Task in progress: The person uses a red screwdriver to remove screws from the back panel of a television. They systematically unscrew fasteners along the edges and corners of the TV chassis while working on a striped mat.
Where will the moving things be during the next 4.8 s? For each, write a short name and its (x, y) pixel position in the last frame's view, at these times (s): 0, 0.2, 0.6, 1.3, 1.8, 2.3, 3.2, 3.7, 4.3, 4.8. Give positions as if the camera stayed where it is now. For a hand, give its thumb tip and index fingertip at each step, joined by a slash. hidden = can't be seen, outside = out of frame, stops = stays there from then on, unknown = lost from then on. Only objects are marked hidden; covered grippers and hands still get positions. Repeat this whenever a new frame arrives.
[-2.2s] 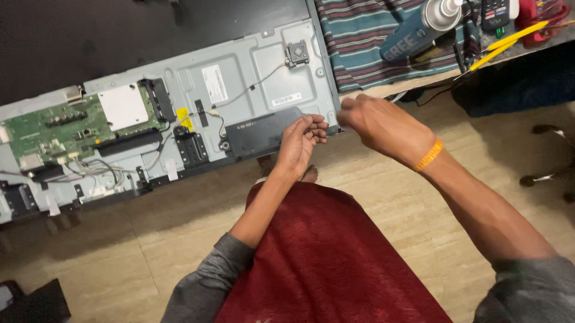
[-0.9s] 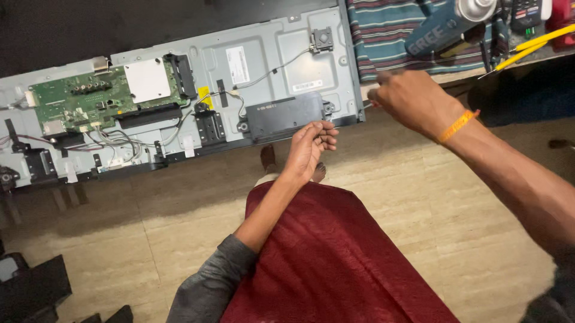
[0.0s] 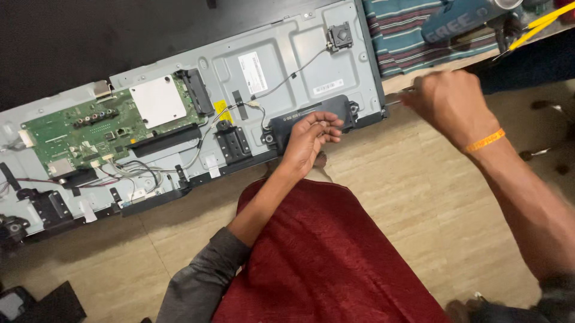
red-handled screwdriver: (402, 99) (412, 101) (408, 101) (460, 140) (411, 142) (397, 137) (397, 131) (401, 92) (404, 43) (403, 26)
left hand: (324, 123)/(332, 118) (318, 126)/(326, 120) (318, 122)/(327, 119) (316, 116)/(323, 113) (313, 115)/(320, 114) (310, 111)/(316, 119) (313, 108)/(321, 114) (309, 98)/(319, 99) (313, 85)/(321, 82) (318, 85)/(323, 78)
right hand: (406, 102)/(428, 96) (417, 105)/(428, 85) (405, 98)/(417, 99) (452, 131)/(519, 139) (405, 136)/(494, 151) (390, 126)/(471, 134) (386, 122)/(460, 129) (382, 89)/(459, 84) (390, 45)/(441, 13) (388, 26)/outside

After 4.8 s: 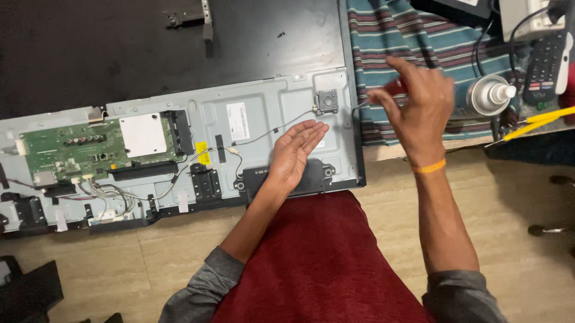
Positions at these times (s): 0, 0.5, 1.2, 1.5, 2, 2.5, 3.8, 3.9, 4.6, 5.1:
red-handled screwdriver: (385, 92) (388, 91) (380, 96) (393, 97) (382, 137) (378, 138) (374, 19) (368, 15) (363, 9) (367, 8)
left hand: (307, 132)/(314, 125) (298, 126)/(311, 128) (304, 134)/(311, 128) (304, 134)/(306, 130) (296, 126)/(304, 130) (297, 130)/(301, 137) (310, 140)/(307, 141) stops
right hand: (370, 89)/(393, 58) (369, 97)/(390, 64) (363, 92)/(382, 66) (382, 100)/(411, 65) (393, 135)/(437, 123) (383, 134)/(424, 119) (375, 16)/outside (370, 10)/outside (357, 6)/outside (355, 13)/outside

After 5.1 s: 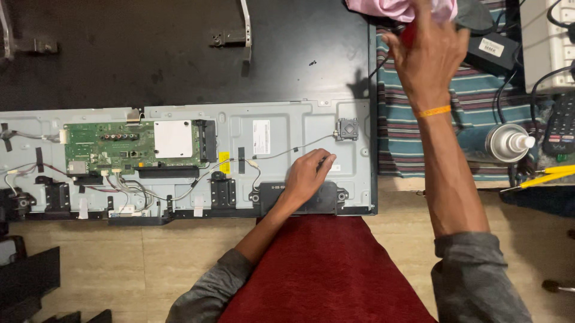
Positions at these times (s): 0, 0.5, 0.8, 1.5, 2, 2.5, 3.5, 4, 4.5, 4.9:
red-handled screwdriver: (404, 39) (409, 39) (406, 51) (419, 64) (401, 110) (404, 120) (446, 132) (494, 99) outside outside
pink cloth: (391, 9) (391, 9) (391, 9) (391, 9) (391, 9) (391, 9) (391, 9) outside outside outside
left hand: (334, 156)/(331, 158) (308, 79)/(303, 73) (312, 62)/(306, 62) (312, 68)/(309, 69) (314, 93)/(320, 94) (324, 104)/(322, 92) (359, 36)/(345, 18) (441, 83)/(455, 50) (402, 68)/(396, 41) (322, 18)/(316, 6)
right hand: (392, 43)/(414, 1) (392, 43)/(420, 6) (390, 51)/(430, 6) (404, 61)/(449, 30) (400, 109)/(457, 98) (404, 118)/(460, 107) (456, 134)/(503, 133) (507, 98)/(574, 104) outside outside

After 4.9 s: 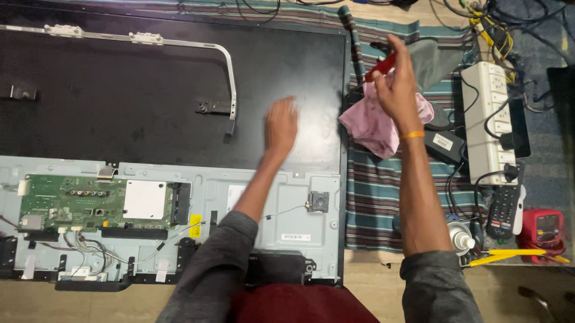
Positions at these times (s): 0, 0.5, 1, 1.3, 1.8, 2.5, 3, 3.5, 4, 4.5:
red-handled screwdriver: (377, 71) (370, 65) (368, 67) (376, 63) (380, 62) (377, 66) (383, 70) (322, 113) stops
left hand: (301, 111)/(296, 101) (277, 112)/(277, 103) (278, 114)/(277, 104) (288, 123)/(287, 117) (293, 139)/(294, 132) (295, 139)/(296, 134) (276, 110)/(274, 112) (264, 105)/(269, 112) (270, 107)/(271, 113) (272, 108)/(273, 112)
right hand: (373, 74)/(391, 43) (361, 60)/(377, 34) (364, 65)/(380, 40) (366, 62)/(390, 28) (370, 61)/(389, 38) (366, 67)/(391, 38) (377, 63)/(405, 48) (329, 108)/(356, 99) (329, 108)/(354, 99) (327, 110)/(361, 93)

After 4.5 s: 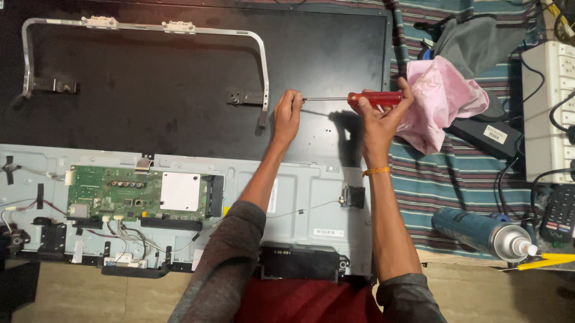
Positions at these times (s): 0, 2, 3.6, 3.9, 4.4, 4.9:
red-handled screwdriver: (358, 99) hidden outside (423, 11) (400, 86) (394, 124)
left hand: (299, 94)/(300, 98) (331, 108)/(327, 93) (326, 109)/(324, 94) (322, 108)/(322, 94) (325, 134)/(321, 123) (319, 120)/(318, 117)

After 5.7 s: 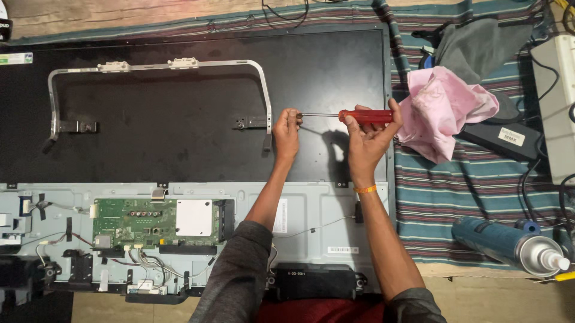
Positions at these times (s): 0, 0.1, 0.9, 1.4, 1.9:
right hand: (349, 118)/(390, 101) (349, 119)/(389, 101) (348, 123)/(386, 114) (355, 123)/(390, 111) (361, 116)/(400, 99)

